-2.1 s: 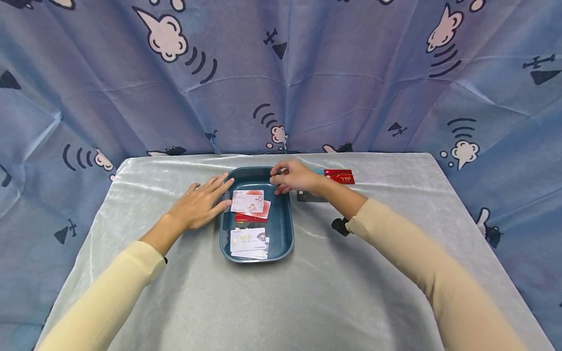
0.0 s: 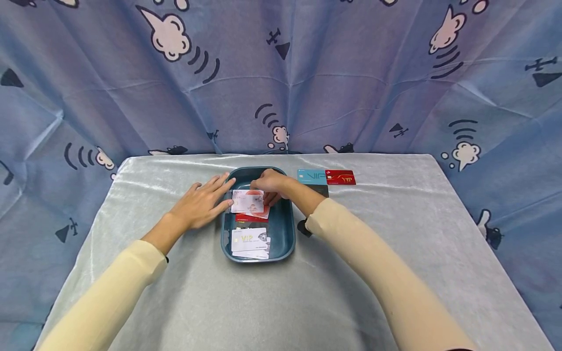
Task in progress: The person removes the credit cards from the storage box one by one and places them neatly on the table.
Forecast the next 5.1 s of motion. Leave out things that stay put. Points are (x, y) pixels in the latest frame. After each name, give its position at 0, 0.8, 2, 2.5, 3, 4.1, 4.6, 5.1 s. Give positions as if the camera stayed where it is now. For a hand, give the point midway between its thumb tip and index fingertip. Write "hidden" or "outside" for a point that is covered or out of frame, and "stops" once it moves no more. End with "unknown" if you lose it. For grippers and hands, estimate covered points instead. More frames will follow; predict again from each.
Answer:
pale pink illustrated card: (248, 201) (247, 200) (248, 201) (248, 203) (247, 205) (250, 217) stops
white card with red circle: hidden hidden hidden hidden hidden (247, 199) (251, 194) (263, 184)
right hand: (265, 188) (264, 188) (263, 188) (265, 184) (266, 187) (270, 191) (273, 187) (282, 175)

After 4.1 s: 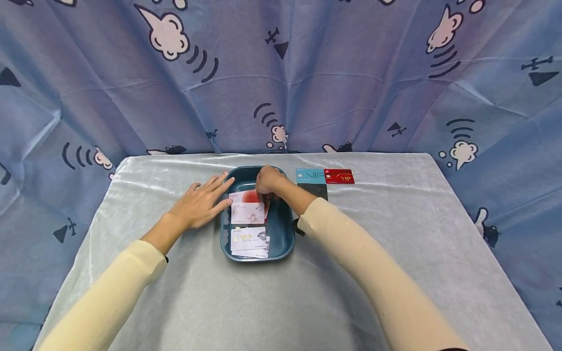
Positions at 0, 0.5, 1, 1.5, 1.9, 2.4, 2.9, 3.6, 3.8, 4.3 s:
white card with red circle: (246, 198) (250, 194) (263, 183) (287, 172) (316, 172) (338, 180) (345, 187) (344, 192) stops
right hand: (269, 190) (272, 186) (281, 174) (306, 162) (334, 163) (356, 172) (364, 180) (363, 185) stops

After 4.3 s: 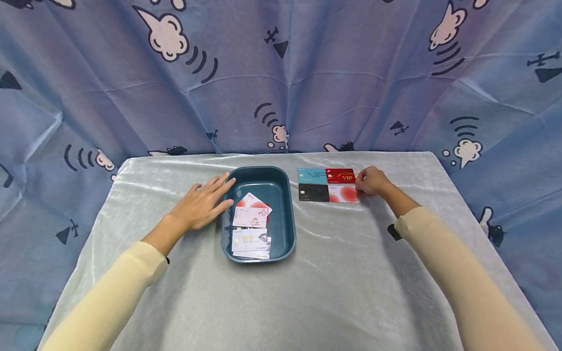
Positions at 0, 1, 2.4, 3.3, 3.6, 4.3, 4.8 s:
right hand: (365, 186) (313, 165) (268, 201) (262, 202) stops

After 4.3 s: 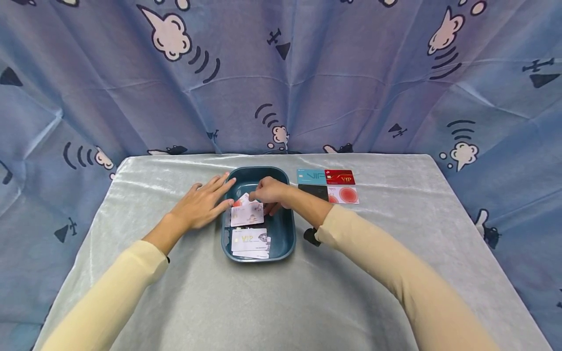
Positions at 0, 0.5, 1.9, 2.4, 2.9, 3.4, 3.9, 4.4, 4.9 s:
pale pink illustrated card: (247, 214) (245, 214) (285, 185) (309, 183) (320, 193) (318, 204) (318, 209) (318, 210) (310, 212)
right hand: (262, 198) (262, 202) (305, 178) (327, 177) (338, 187) (336, 197) (334, 202) (335, 202) (320, 182)

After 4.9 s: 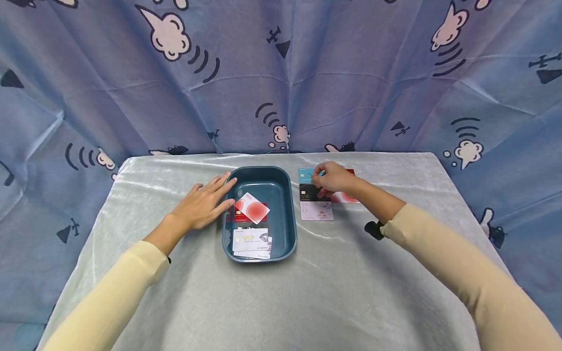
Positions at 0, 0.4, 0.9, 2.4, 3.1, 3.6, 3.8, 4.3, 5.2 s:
white card with red circle: (252, 208) (252, 208) (252, 208) (251, 206) (250, 202) (250, 201) (250, 200) (249, 196) (254, 196)
right hand: (321, 181) (298, 176) (278, 187) (265, 194) (269, 183) stops

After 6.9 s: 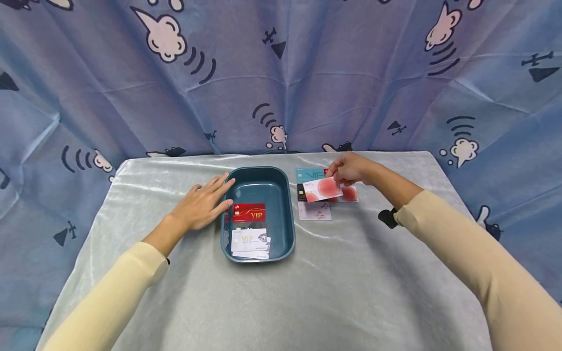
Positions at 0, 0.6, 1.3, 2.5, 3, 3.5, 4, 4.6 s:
white card with red circle: (322, 189) (340, 203) (347, 209) stops
right hand: (340, 180) (357, 194) (363, 200) (334, 181) (302, 177) (281, 184) (272, 189) (267, 194)

